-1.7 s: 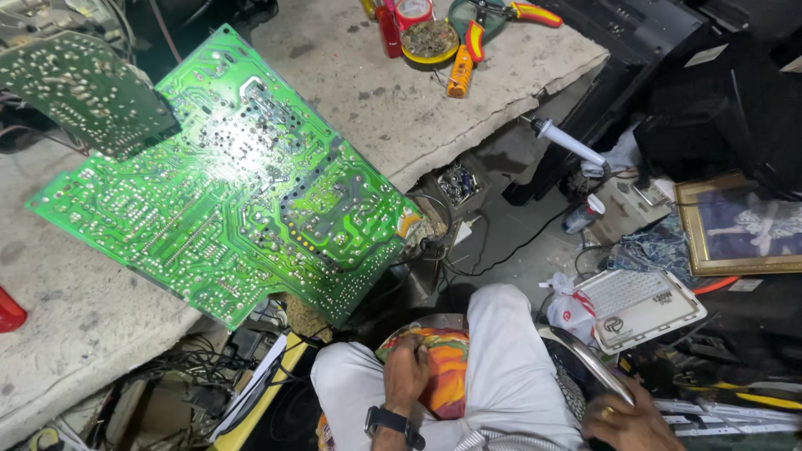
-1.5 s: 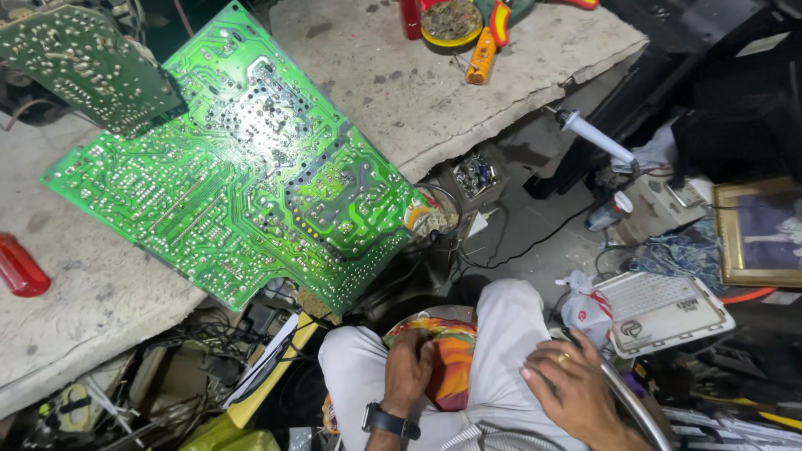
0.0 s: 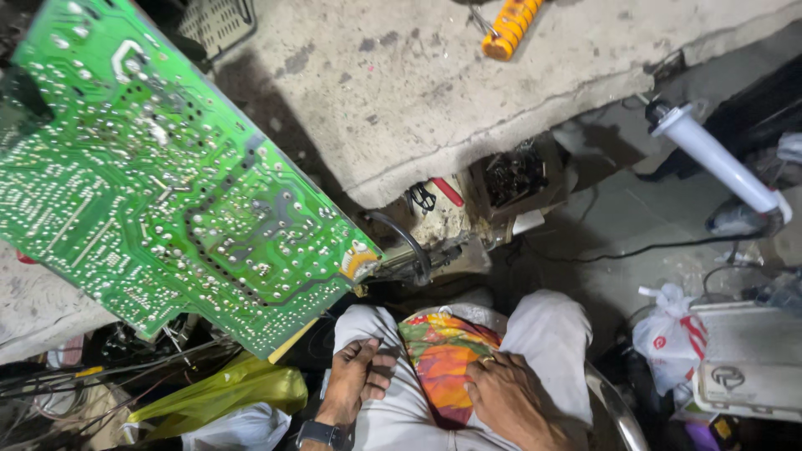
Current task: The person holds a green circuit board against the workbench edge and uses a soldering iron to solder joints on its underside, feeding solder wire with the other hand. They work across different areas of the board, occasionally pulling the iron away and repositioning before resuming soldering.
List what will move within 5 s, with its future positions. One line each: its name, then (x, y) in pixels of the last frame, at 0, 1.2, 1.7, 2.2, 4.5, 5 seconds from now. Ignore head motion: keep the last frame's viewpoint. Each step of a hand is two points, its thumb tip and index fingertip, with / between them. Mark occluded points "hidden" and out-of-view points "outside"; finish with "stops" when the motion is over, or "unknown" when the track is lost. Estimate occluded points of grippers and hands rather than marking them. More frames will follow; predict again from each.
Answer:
blue-handled soldering iron: (687, 132) (687, 132) (687, 132) (687, 132) outside outside
left hand: (373, 343)/(381, 349) outside (8, 154)/outside unknown
right hand: (467, 386)/(470, 374) (488, 357)/(490, 349) (475, 346)/(479, 340) (426, 400)/(429, 385) outside outside

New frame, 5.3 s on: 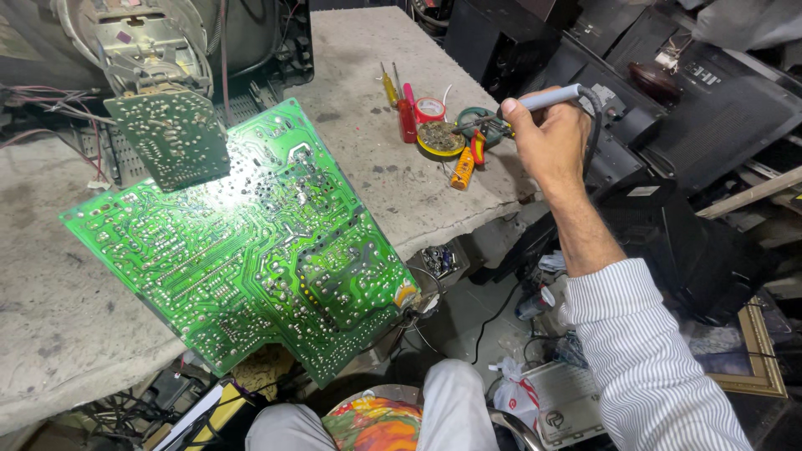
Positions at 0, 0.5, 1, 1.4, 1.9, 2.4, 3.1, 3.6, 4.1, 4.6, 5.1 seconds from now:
blue-handled soldering iron: (523, 105) (586, 178) (518, 355) (523, 353) (557, 307) (495, 280) (481, 270) (471, 293) (482, 271) (486, 258) (485, 259)
solder wire: hidden outside (395, 424) (399, 427) (279, 412) (266, 363) hidden hidden hidden hidden hidden
right hand: (509, 105)/(520, 110) (596, 205)/(591, 186) (475, 392)/(532, 360) (468, 368)/(527, 355) (557, 338)/(584, 310) (516, 280)/(508, 270) (503, 270)/(500, 262) (487, 305)/(497, 275) (504, 271)/(499, 265) (507, 253)/(500, 258) (506, 254)/(498, 258)

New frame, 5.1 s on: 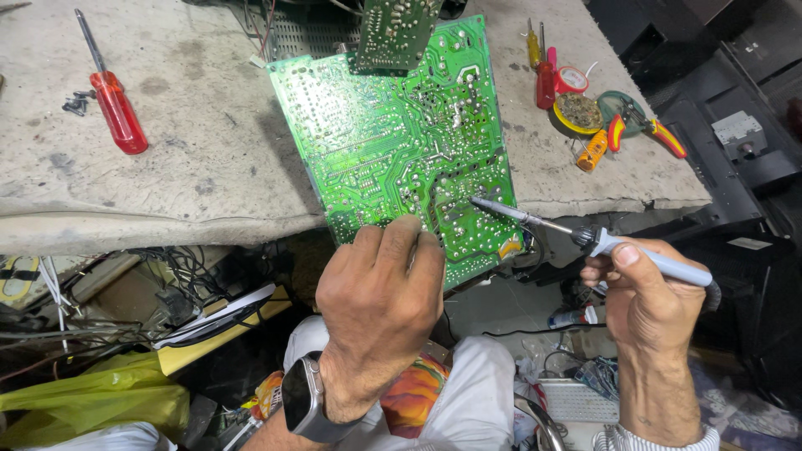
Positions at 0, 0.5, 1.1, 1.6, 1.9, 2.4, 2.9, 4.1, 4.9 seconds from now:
blue-handled soldering iron: (610, 244) (612, 251) (607, 253) (624, 253) (620, 248) (609, 245) (616, 225) (621, 201) (583, 261)
solder wire: hidden hidden hidden hidden hidden hidden hidden (410, 249) (390, 265)
right hand: (627, 248)/(614, 251) (628, 257)/(621, 257) (629, 258)/(622, 261) (648, 258)/(635, 262) (643, 255)/(631, 257) (631, 248)/(622, 249) (635, 230)/(632, 235) (645, 197)/(643, 209) (580, 268)/(601, 252)

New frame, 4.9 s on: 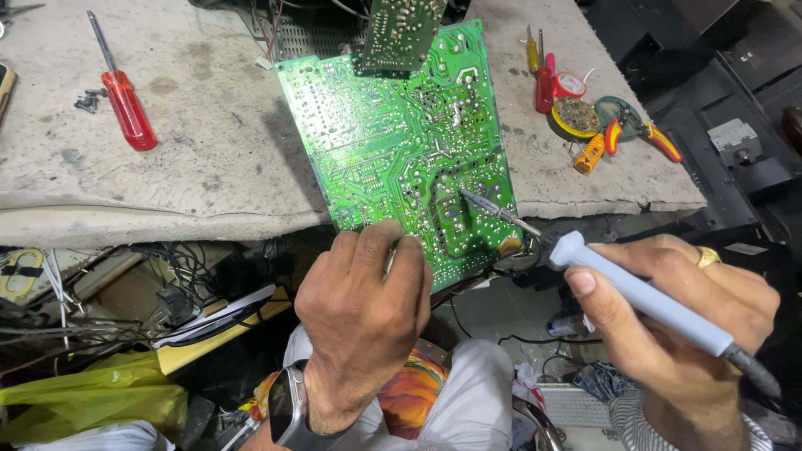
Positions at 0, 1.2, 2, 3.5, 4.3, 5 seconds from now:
blue-handled soldering iron: (576, 254) (611, 241) (597, 251) (589, 265) stops
right hand: (573, 260)/(594, 245) (634, 251)/(627, 247) (605, 261)/(614, 244) (589, 277)/(609, 255) (593, 273)/(606, 251) (595, 270)/(606, 254)

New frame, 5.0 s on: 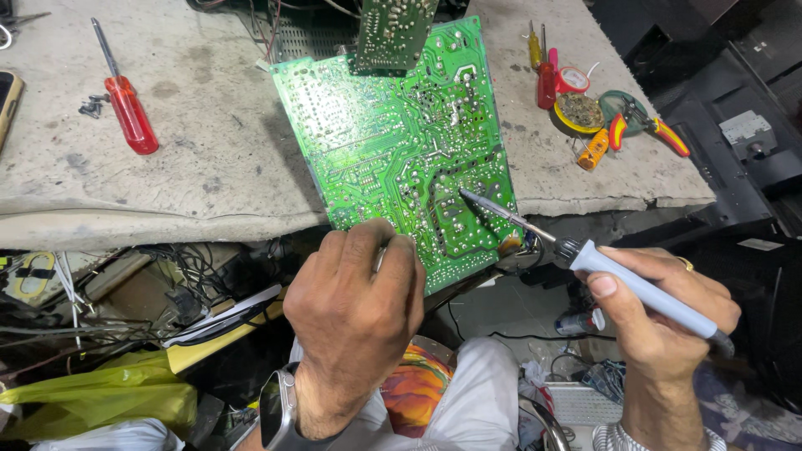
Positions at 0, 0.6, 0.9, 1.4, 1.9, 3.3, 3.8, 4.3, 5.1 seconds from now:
blue-handled soldering iron: (593, 261) (619, 257) (614, 245) (606, 234) (604, 232) (608, 232) (623, 231) (617, 228) (619, 244)
solder wire: (380, 258) (389, 251) (402, 232) (407, 227) (408, 227) (401, 262) (377, 261) stops
left hand: (412, 256)/(405, 241) (419, 252)/(412, 243) (425, 242)/(421, 238) (428, 242)/(422, 235) (429, 239)/(422, 239) (398, 283)/(389, 271) (366, 286)/(357, 278) (366, 282)/(356, 274) (410, 257)/(403, 245)
right hand: (598, 269)/(609, 252) (633, 269)/(632, 255) (632, 255)/(623, 245) (628, 242)/(615, 237) (621, 241)/(612, 233) (619, 245)/(617, 232) (637, 241)/(626, 233) (635, 238)/(624, 232) (614, 265)/(640, 244)

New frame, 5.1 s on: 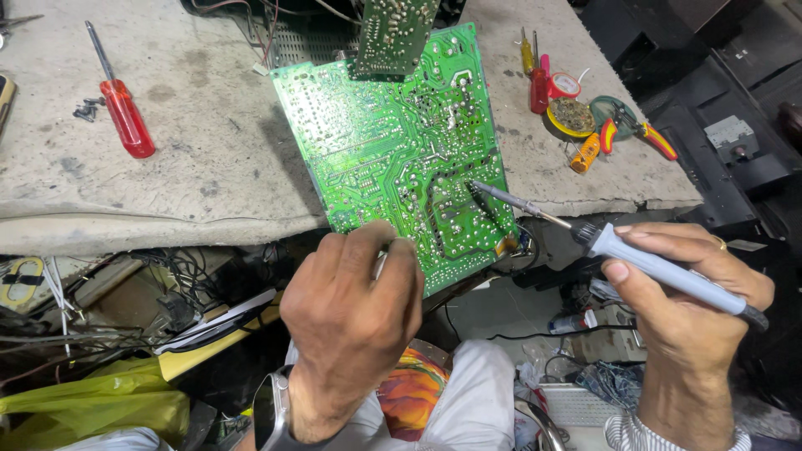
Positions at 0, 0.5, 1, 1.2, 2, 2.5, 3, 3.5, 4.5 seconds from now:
blue-handled soldering iron: (612, 244) (601, 244) (600, 239) (600, 226) (598, 195) (606, 181) (604, 180) (604, 179) (638, 203)
solder wire: (381, 263) (402, 247) (403, 244) (408, 242) (425, 224) (426, 216) (427, 216) (430, 212) (398, 249)
left hand: (409, 259)/(402, 246) (421, 249)/(417, 236) (424, 247)/(420, 236) (425, 245)/(422, 236) (436, 241)/(433, 241) (433, 238)/(433, 236) (436, 236)/(435, 238) (434, 237)/(434, 236) (426, 257)/(420, 251)
right hand: (607, 265)/(632, 245) (598, 264)/(623, 240) (598, 259)/(619, 236) (608, 249)/(622, 215) (612, 213)/(617, 178) (626, 193)/(628, 166) (622, 190)/(630, 161) (622, 191)/(627, 163) (654, 218)/(672, 198)

